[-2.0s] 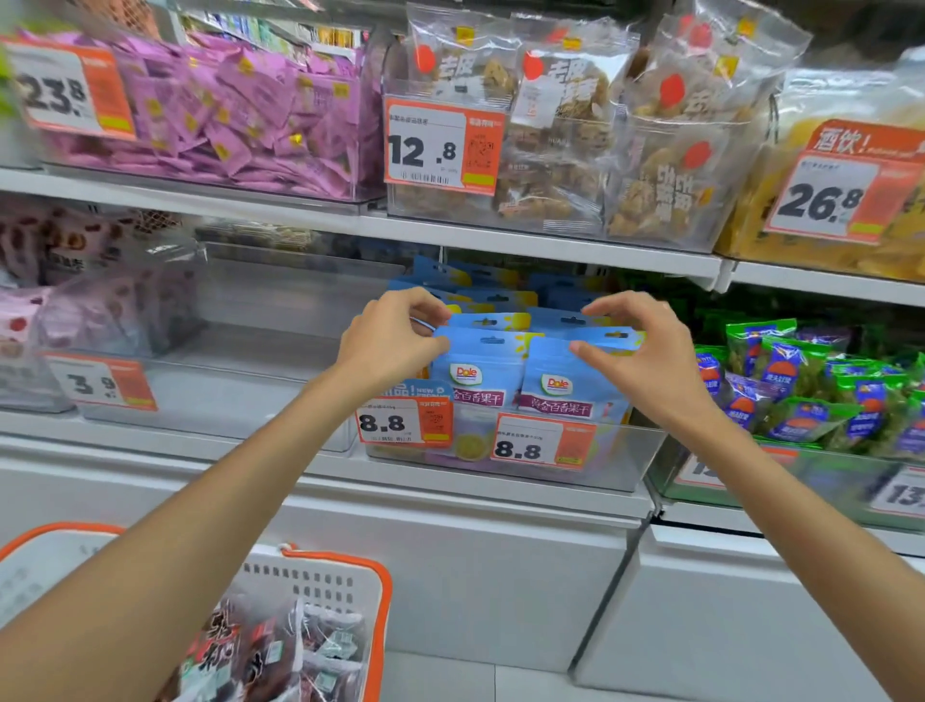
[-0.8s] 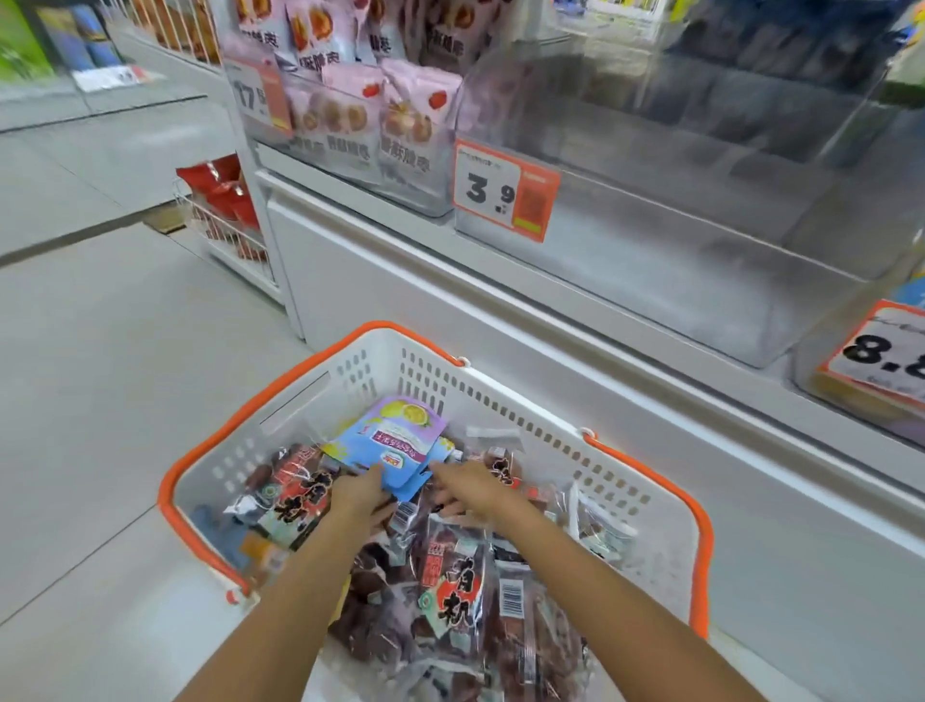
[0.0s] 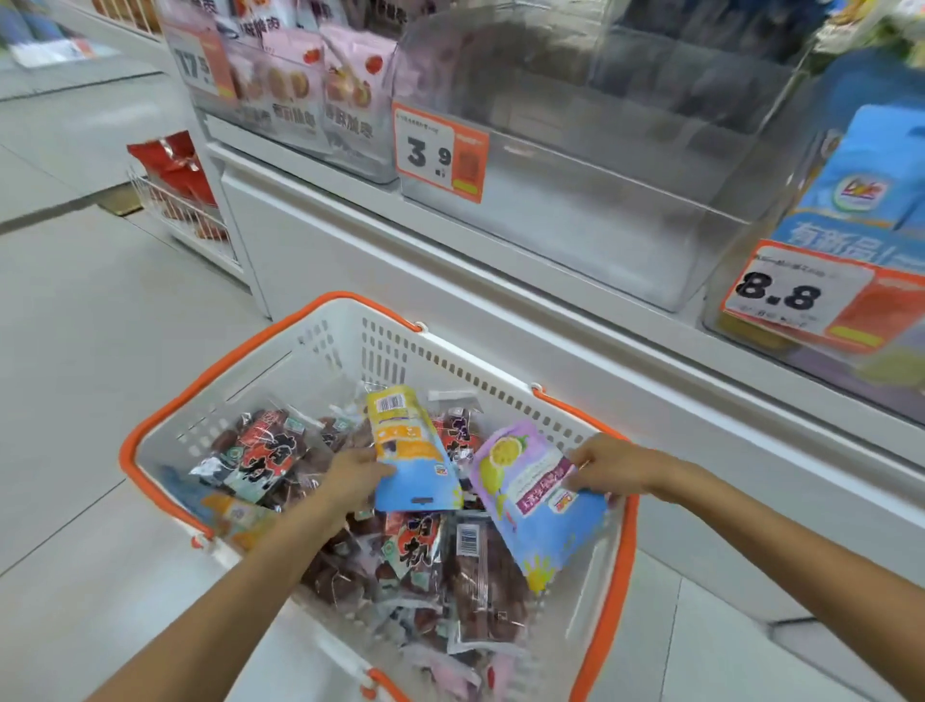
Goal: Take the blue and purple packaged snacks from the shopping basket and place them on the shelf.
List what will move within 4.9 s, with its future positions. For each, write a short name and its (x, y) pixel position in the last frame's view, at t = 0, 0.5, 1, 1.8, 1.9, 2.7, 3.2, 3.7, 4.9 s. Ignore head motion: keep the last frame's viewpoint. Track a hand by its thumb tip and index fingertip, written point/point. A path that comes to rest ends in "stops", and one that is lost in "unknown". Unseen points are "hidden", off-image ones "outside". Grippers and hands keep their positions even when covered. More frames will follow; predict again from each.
blue and purple Dole pouch: (535, 499) (583, 495) (590, 451) hidden hidden outside outside outside outside
blue and orange Dole pouch: (409, 452) (414, 570) (414, 576) outside outside outside outside outside outside
left hand: (390, 466)/(391, 465) (434, 456)/(447, 444) (406, 529)/(438, 497) outside outside outside outside outside outside
right hand: (565, 481)/(571, 494) (539, 457)/(555, 448) (596, 442)/(595, 453) unknown

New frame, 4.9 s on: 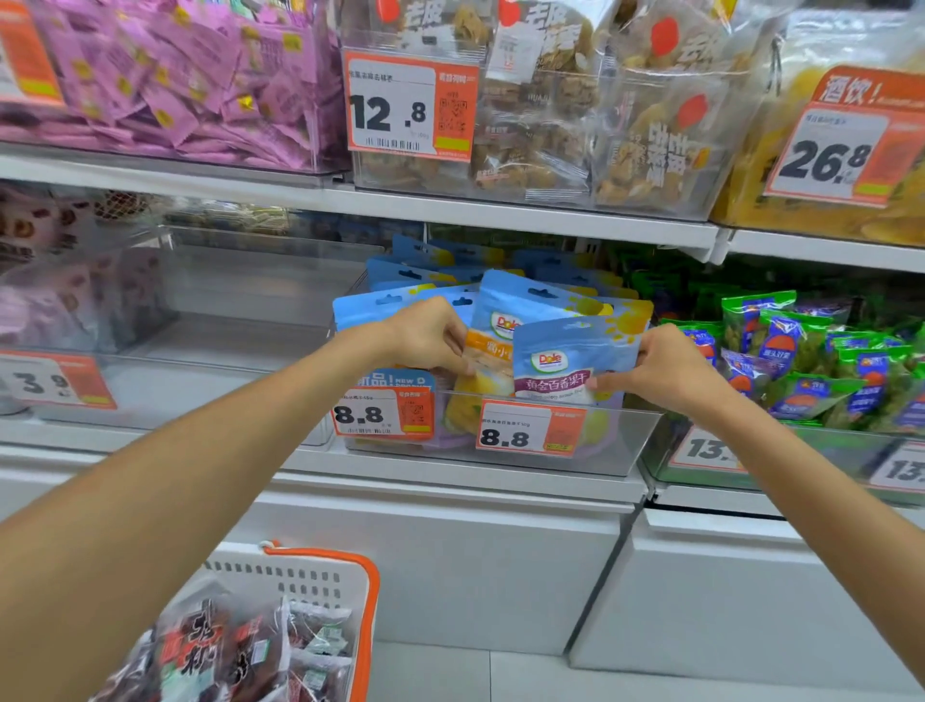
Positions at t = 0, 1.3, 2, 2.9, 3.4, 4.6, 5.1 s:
blue and purple Dole pouch: (567, 379) (595, 383) stops
blue and orange Dole pouch: (506, 344) (488, 381) stops
blue and orange Dole pouch: outside outside outside outside outside outside (256, 463)
left hand: (469, 374)/(461, 372) (500, 280)/(488, 288) (371, 340)/(357, 316) (353, 332)/(344, 276) (101, 630)/(109, 602) outside (276, 500)/(282, 475)
right hand: (580, 387)/(610, 377) (571, 292)/(550, 270) (473, 305)/(461, 276) (429, 296)/(418, 286) (257, 611)/(243, 621) outside (327, 484)/(310, 485)

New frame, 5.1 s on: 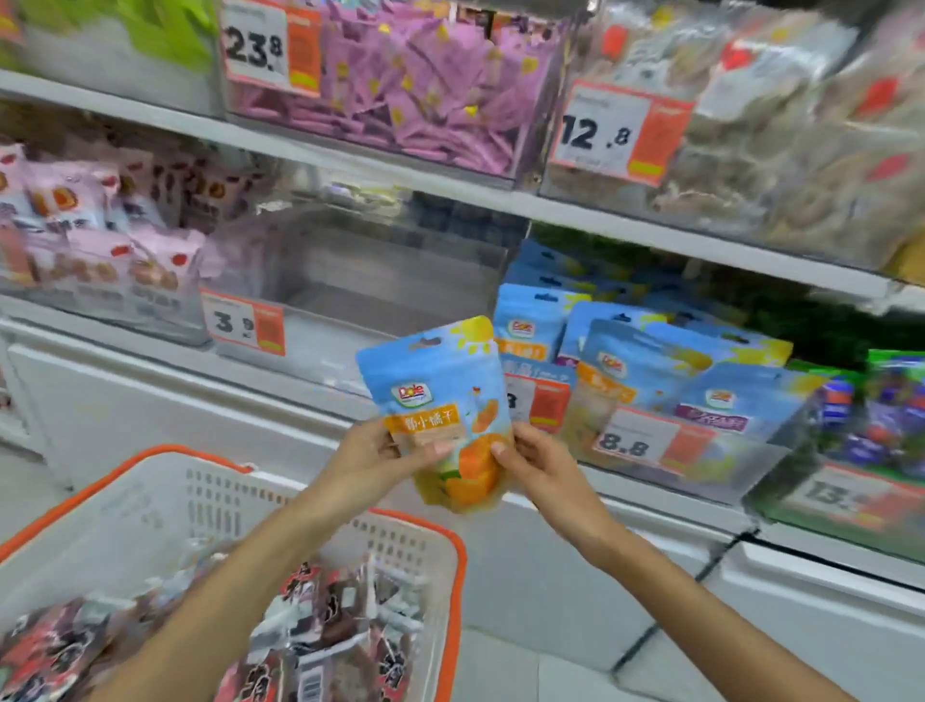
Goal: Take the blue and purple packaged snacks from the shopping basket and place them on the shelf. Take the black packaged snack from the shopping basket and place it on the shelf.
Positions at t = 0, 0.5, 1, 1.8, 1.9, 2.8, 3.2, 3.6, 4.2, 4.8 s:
blue and orange Dole pouch: (444, 415) (591, 293) (581, 304) (571, 327) (568, 351) stops
clear packet of dark dates: (299, 593) (299, 593) (299, 593) (299, 593) (299, 593) (299, 593) (299, 593) (299, 593) (300, 566) (301, 562)
left hand: (447, 452)/(450, 432) (580, 334)/(566, 297) (564, 333)/(577, 291) (558, 333)/(538, 319) (549, 350)/(528, 336) (473, 342)/(482, 321) (249, 519)/(266, 516) (162, 557)/(181, 550) (189, 592)/(232, 557) (226, 581)/(240, 542)
right hand: (490, 447)/(476, 445) (604, 314)/(606, 293) (609, 309)/(613, 322) (584, 355)/(625, 364) (582, 364)/(631, 356) (573, 350)/(572, 345) (353, 596)/(347, 595) (342, 604)/(351, 601) (299, 579)/(319, 558) (295, 571)/(321, 555)

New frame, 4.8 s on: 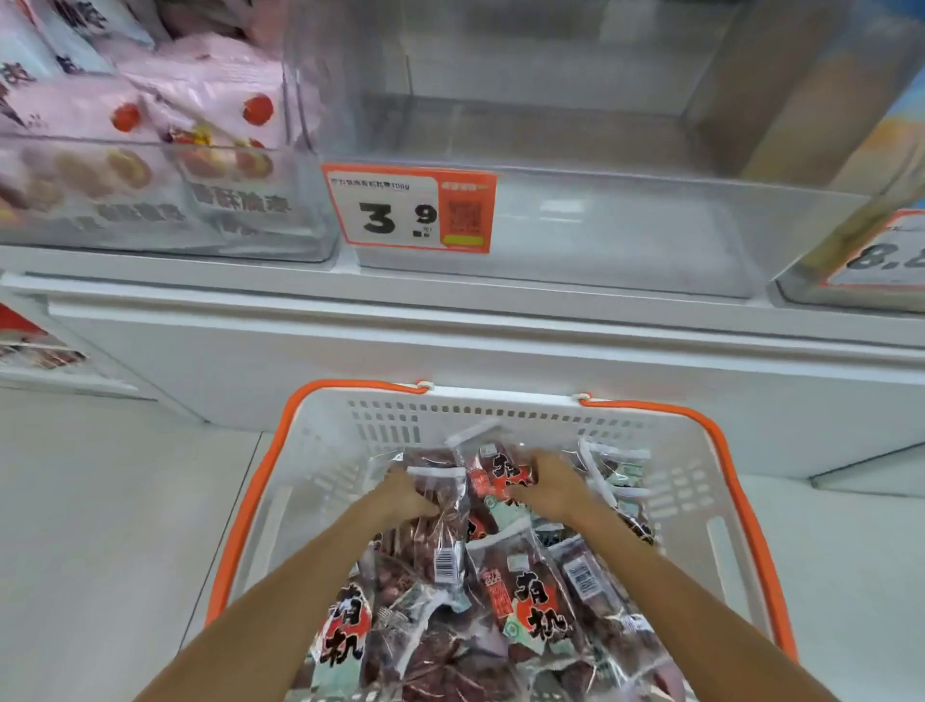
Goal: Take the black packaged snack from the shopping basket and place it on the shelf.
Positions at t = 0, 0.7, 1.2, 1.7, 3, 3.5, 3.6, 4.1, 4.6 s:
clear packet of dark dates: (499, 475) (496, 479) (498, 450) (403, 361) (479, 56) (462, 44) stops
left hand: (433, 511)/(416, 464) (436, 486)/(433, 486) (466, 472)/(443, 421) (358, 358)/(380, 302) outside outside outside outside (274, 412)/(291, 418)
right hand: (503, 489)/(513, 461) (514, 489)/(522, 467) (520, 464)/(527, 432) (414, 346)/(448, 301) outside/(512, 23) (462, 70)/(499, 28) (446, 74)/(496, 31) (418, 34)/(432, 21) (384, 476)/(391, 471)

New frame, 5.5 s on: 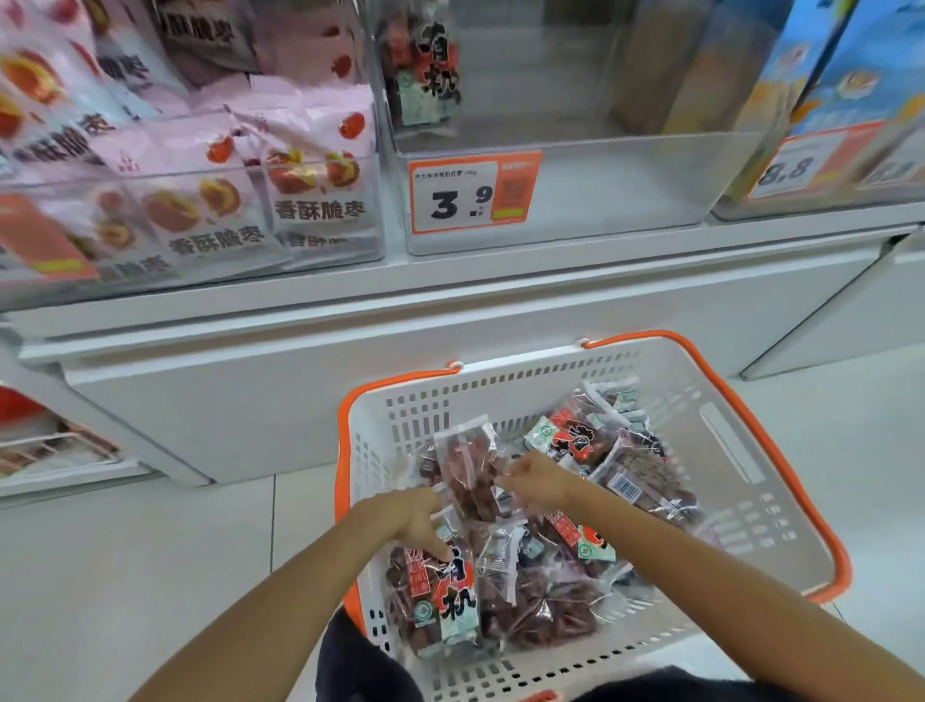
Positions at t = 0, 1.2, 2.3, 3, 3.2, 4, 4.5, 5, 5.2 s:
clear packet of dark dates: hidden hidden (666, 304) outside outside outside outside outside outside
clear packet of dark dates: (470, 468) (423, 448) (449, 298) (453, 74) (445, 29) (395, 14) (503, 67) (485, 90) (457, 119)
left hand: (452, 545)/(433, 503) (436, 446)/(433, 434) (436, 315)/(445, 275) (447, 55)/(426, 72) (449, 38)/(429, 22) (387, 7)/(382, 4) (512, 1)/outside (494, 20)/(466, 18) (456, 99)/(437, 52)
right hand: (501, 483)/(508, 488) (502, 446)/(485, 433) (638, 294)/(625, 307) outside/(606, 28) outside/(564, 38) (445, 82)/(451, 95) outside (521, 80)/(526, 48) (460, 119)/(466, 109)

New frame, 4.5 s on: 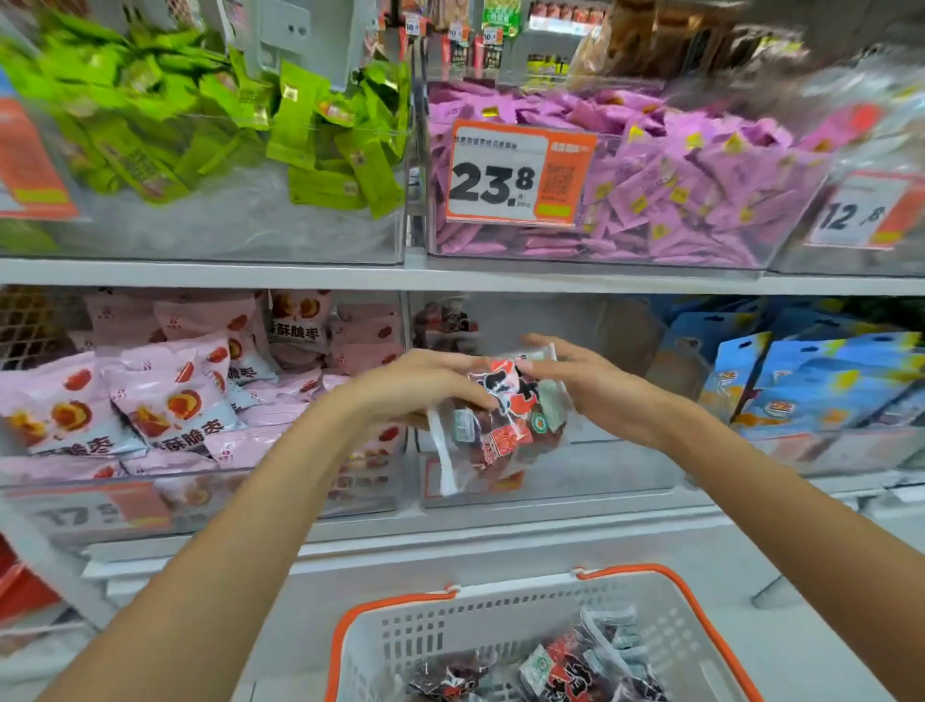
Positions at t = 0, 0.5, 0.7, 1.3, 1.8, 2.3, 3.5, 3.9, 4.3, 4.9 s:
clear packet of dark dates: (499, 417) (490, 389) (469, 397) (455, 369) stops
clear packet of dark dates: hidden hidden hidden hidden hidden hidden outside outside (422, 680) (427, 683)
clear packet of dark dates: hidden hidden hidden hidden hidden hidden (451, 681) (456, 680) (460, 679) (511, 691)
left hand: (503, 399)/(507, 366) (498, 358)/(480, 339) (469, 391)/(459, 347) (450, 353)/(470, 306) (441, 339)/(449, 298) (441, 354)/(438, 303) outside outside/(451, 665) (430, 674)/(405, 669) (450, 655)/(431, 620)
right hand: (517, 365)/(511, 346) (517, 387)/(523, 357) (471, 402)/(477, 385) (457, 381)/(473, 343) (453, 379)/(465, 372) (477, 376)/(490, 362) outside (456, 700)/outside (465, 699)/(459, 649) (540, 681)/(546, 684)

